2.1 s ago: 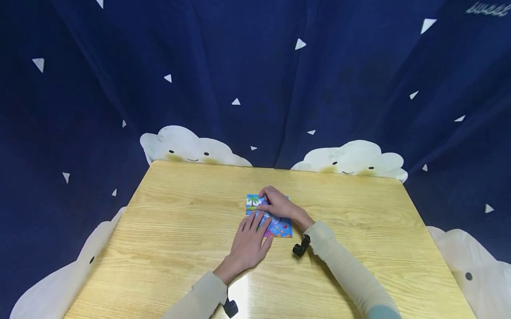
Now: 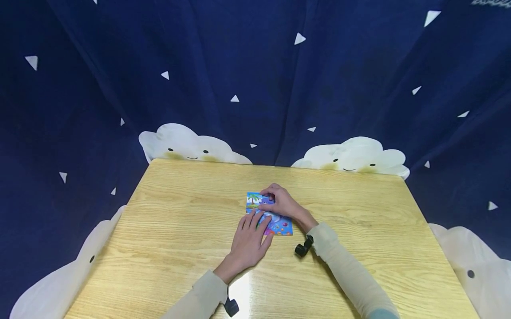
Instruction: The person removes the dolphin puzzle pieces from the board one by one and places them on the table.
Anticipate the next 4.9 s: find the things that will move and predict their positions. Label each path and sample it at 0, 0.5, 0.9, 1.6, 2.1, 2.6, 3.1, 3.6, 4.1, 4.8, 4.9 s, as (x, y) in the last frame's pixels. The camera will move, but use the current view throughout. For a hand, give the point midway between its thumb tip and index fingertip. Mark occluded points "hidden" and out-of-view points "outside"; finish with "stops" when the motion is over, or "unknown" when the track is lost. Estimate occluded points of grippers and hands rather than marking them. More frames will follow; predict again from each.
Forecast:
palm tree puzzle piece: (253, 198) (254, 198) (254, 198) (254, 197) (256, 197) (257, 198) (257, 197) (259, 198) (267, 196) (289, 190) (293, 189)
right hand: (261, 200) (262, 201) (261, 201) (260, 200) (260, 200) (261, 200) (261, 199) (266, 197) (273, 195) (294, 191) (297, 190)

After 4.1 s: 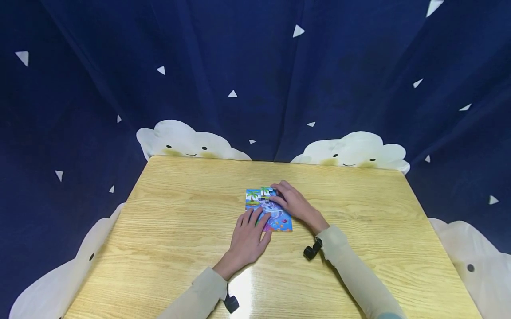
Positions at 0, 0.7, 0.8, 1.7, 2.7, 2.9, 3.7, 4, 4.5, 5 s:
palm tree puzzle piece: (267, 192) (289, 186) (292, 185) (302, 183) stops
right hand: (272, 192) (294, 188) (297, 186) (307, 182) (307, 183) (308, 183) (290, 192) (278, 196) (275, 197) (274, 199)

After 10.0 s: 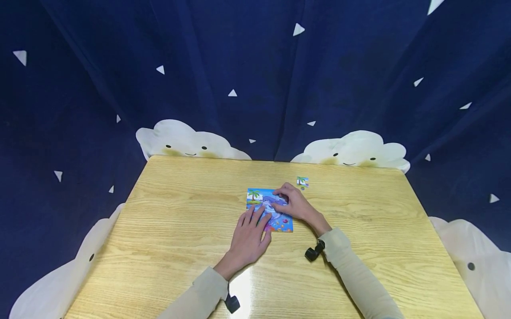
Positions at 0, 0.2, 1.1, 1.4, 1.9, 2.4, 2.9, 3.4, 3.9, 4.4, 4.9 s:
dolphin head puzzle piece: (273, 198) (274, 198) (279, 196) (287, 193) (303, 187) (318, 185) stops
right hand: (275, 200) (276, 200) (284, 198) (292, 195) (309, 191) (324, 186) (325, 185) (323, 183) (320, 182) (288, 198) (288, 198)

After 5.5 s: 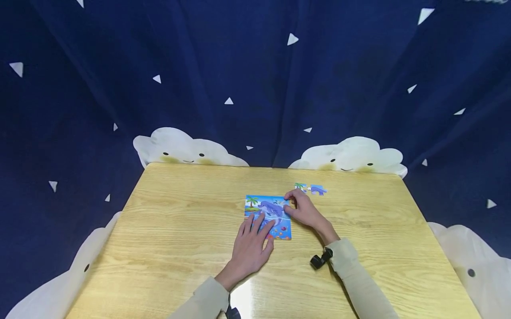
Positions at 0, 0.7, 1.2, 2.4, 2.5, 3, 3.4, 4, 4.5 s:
blue sky corner puzzle piece: (280, 203) (279, 204) (278, 204) (279, 203) (279, 203) (281, 202) (282, 200) (302, 192) (326, 188)
right hand: (287, 203) (284, 203) (282, 205) (283, 203) (283, 202) (284, 201) (287, 199) (308, 192) (331, 187)

